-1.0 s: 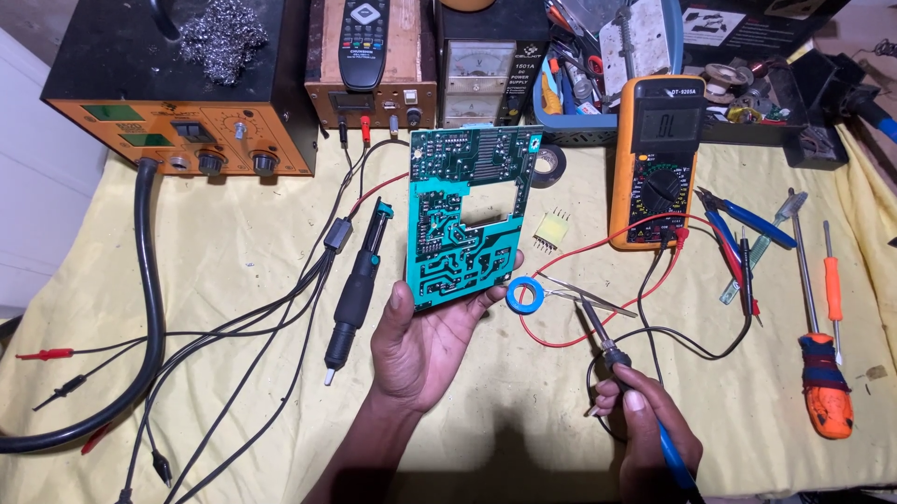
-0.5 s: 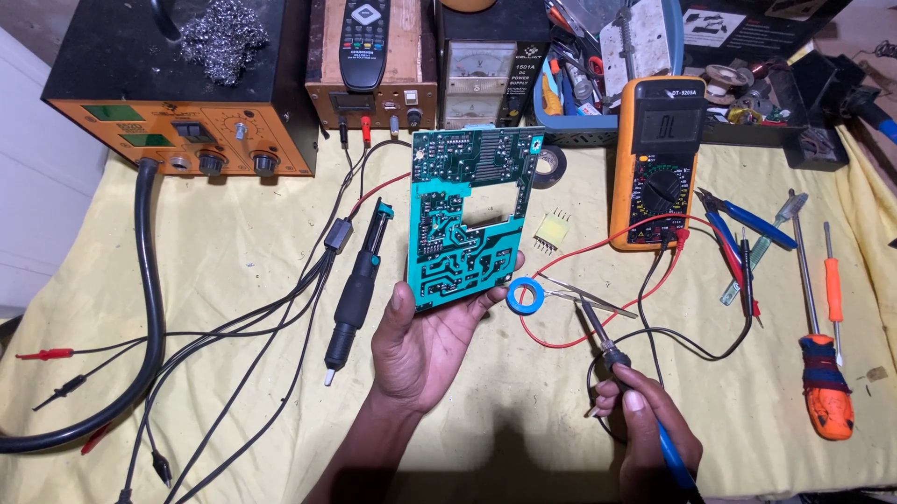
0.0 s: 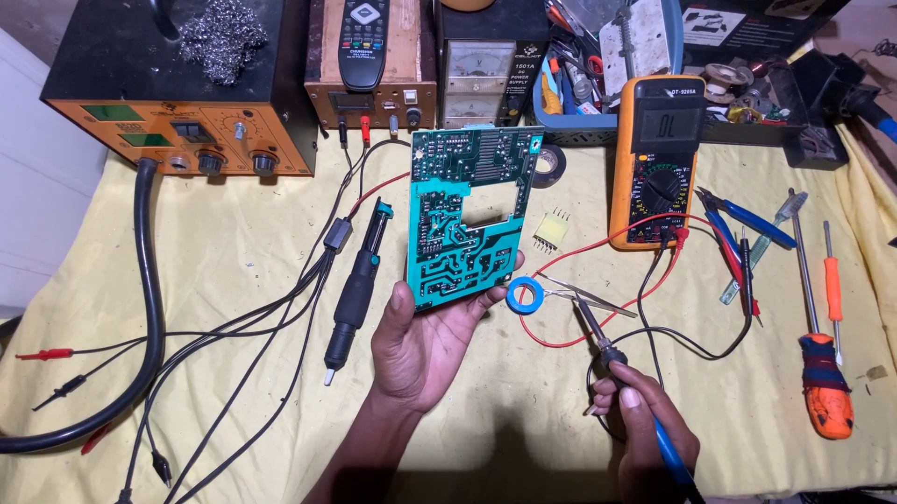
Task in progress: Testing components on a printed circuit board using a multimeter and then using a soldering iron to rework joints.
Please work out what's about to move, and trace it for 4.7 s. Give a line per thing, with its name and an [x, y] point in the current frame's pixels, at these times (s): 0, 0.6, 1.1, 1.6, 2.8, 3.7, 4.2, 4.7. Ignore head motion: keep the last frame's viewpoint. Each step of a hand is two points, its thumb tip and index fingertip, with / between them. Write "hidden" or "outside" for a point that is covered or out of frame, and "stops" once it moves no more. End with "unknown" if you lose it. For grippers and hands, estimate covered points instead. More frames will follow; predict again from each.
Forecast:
right hand: [627, 397]/[612, 370] [635, 395]/[648, 376] [619, 398]/[632, 378] [620, 398]/[632, 380] [614, 400]/[623, 383] stops

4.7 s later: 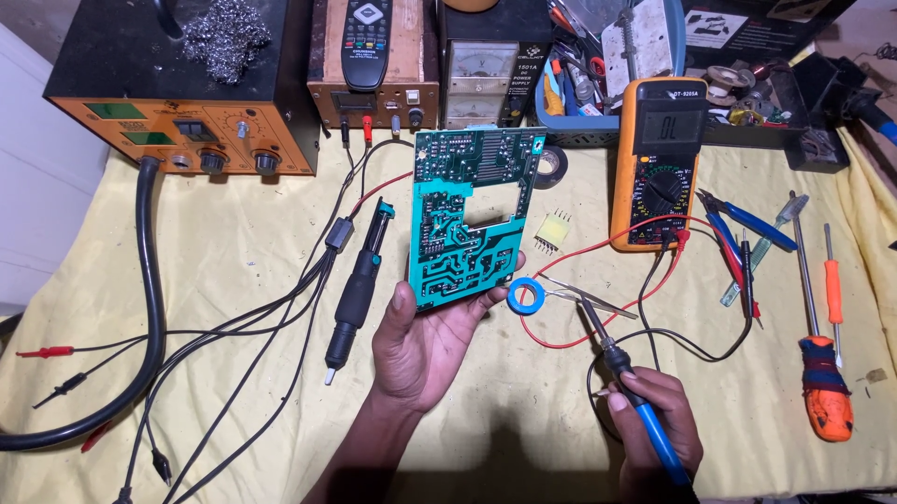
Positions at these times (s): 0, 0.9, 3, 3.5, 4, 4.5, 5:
green printed circuit board: [472, 217] [473, 218] [456, 235] [456, 221] [414, 216] [366, 235] [344, 246]
blue-handled soldering iron: [629, 384] [629, 384] hidden hidden [876, 249] [375, 29] [361, 59]
left hand: [406, 288]/[456, 223] [406, 289]/[455, 223] [407, 287]/[444, 223] [418, 265]/[458, 205] [348, 287]/[402, 215] [283, 326]/[365, 223] [264, 337]/[349, 233]

